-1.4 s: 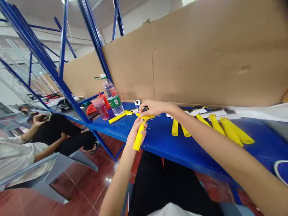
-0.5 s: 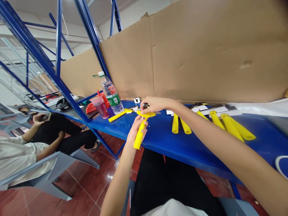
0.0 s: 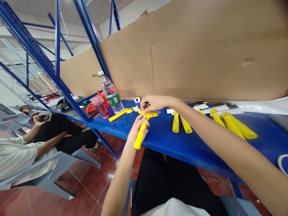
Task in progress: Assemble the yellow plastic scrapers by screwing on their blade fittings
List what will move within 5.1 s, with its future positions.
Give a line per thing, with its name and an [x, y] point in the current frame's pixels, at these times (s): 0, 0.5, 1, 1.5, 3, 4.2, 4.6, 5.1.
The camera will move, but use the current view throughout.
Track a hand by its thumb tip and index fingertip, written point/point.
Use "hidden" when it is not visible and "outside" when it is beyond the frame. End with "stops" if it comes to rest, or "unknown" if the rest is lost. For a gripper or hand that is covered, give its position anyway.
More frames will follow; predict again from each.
black and yellow screwdriver: [147, 105] [148, 106] [150, 105] [160, 85] [146, 100] stops
right hand: [144, 113]/[144, 112] [148, 115]/[147, 113] [148, 116]/[148, 114] [148, 82]/[146, 72] [141, 102]/[142, 94] [143, 103]/[139, 93] [143, 103]/[137, 92] [144, 102]/[141, 93]

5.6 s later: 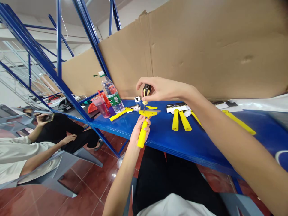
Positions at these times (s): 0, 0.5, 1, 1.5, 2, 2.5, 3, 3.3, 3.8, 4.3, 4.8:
black and yellow screwdriver: [145, 98] [145, 100] [146, 98] [144, 99] [144, 99] [143, 99] [144, 99] [142, 100] [142, 100] [142, 101] [152, 77]
right hand: [144, 102]/[139, 93] [144, 103]/[139, 96] [146, 100]/[143, 95] [142, 100]/[141, 94] [141, 101]/[141, 93] [142, 102]/[141, 93] [143, 102]/[141, 92] [140, 103]/[139, 94] [141, 103]/[140, 94] [141, 104]/[138, 96] [147, 77]/[151, 65]

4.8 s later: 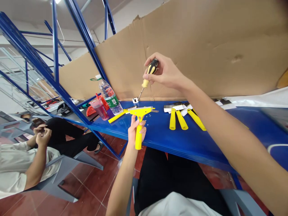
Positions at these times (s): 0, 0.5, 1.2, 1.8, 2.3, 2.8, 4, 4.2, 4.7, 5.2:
black and yellow screwdriver: [147, 79] [149, 103] [146, 105] [148, 98] [152, 85] [149, 91] [150, 95] [150, 94] [149, 95] [151, 94]
left hand: [140, 120]/[136, 115] [135, 120]/[131, 115] [133, 119]/[129, 110] [134, 118]/[131, 113] [142, 119]/[138, 114] [141, 118]/[141, 111] [140, 118]/[140, 111] [140, 118]/[140, 111] stops
right hand: [142, 80]/[146, 68] [146, 105]/[146, 100] [144, 106]/[143, 102] [146, 98]/[148, 93] [148, 86]/[152, 80] [145, 92]/[148, 85] [145, 96]/[148, 89] [145, 96]/[149, 89] [144, 97]/[148, 90] [145, 93]/[151, 87]

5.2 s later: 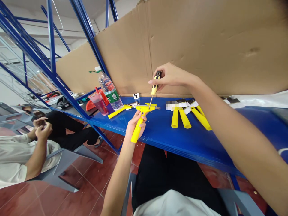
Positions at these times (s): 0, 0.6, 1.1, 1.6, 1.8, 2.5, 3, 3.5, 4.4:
black and yellow screwdriver: [154, 89] [153, 89] [150, 88] [149, 87] [149, 88] [146, 92] [143, 94] stops
left hand: [141, 114]/[140, 109] [140, 114]/[138, 108] [139, 113]/[137, 107] [139, 113]/[137, 106] [139, 113]/[137, 106] [138, 112]/[137, 108] stops
right hand: [147, 87]/[154, 82] [148, 89]/[153, 82] [147, 90]/[149, 82] [145, 88]/[148, 81] [144, 89]/[148, 82] [139, 97]/[145, 88] [142, 99]/[141, 93] [142, 99]/[142, 93] [142, 95]/[142, 89]

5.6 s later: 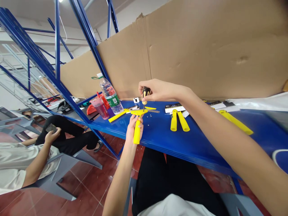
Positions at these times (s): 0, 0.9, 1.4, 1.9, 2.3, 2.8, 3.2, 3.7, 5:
right hand: [145, 102]/[144, 96] [140, 102]/[144, 93] [143, 101]/[142, 94] [146, 100]/[141, 94] [147, 101]/[143, 94] [145, 100]/[144, 94] [147, 102]/[146, 96] [148, 103]/[147, 97] [145, 103]/[155, 99]

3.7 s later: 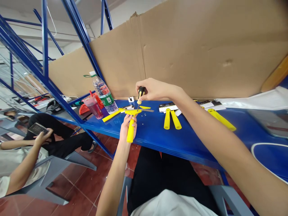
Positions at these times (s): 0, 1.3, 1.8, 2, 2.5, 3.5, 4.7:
black and yellow screwdriver: [140, 98] [142, 99] [147, 88] [151, 77] [150, 80] [152, 93] [151, 95]
left hand: [132, 116]/[130, 111] [132, 116]/[130, 112] [130, 116]/[127, 113] [131, 117]/[127, 114] [132, 120]/[128, 115] [128, 114]/[129, 110] [128, 117]/[131, 120]
right hand: [142, 102]/[140, 96] [138, 103]/[148, 98] [143, 87]/[156, 86] [147, 76]/[158, 77] [147, 80]/[154, 81] [148, 99]/[158, 98] [150, 102]/[154, 101]

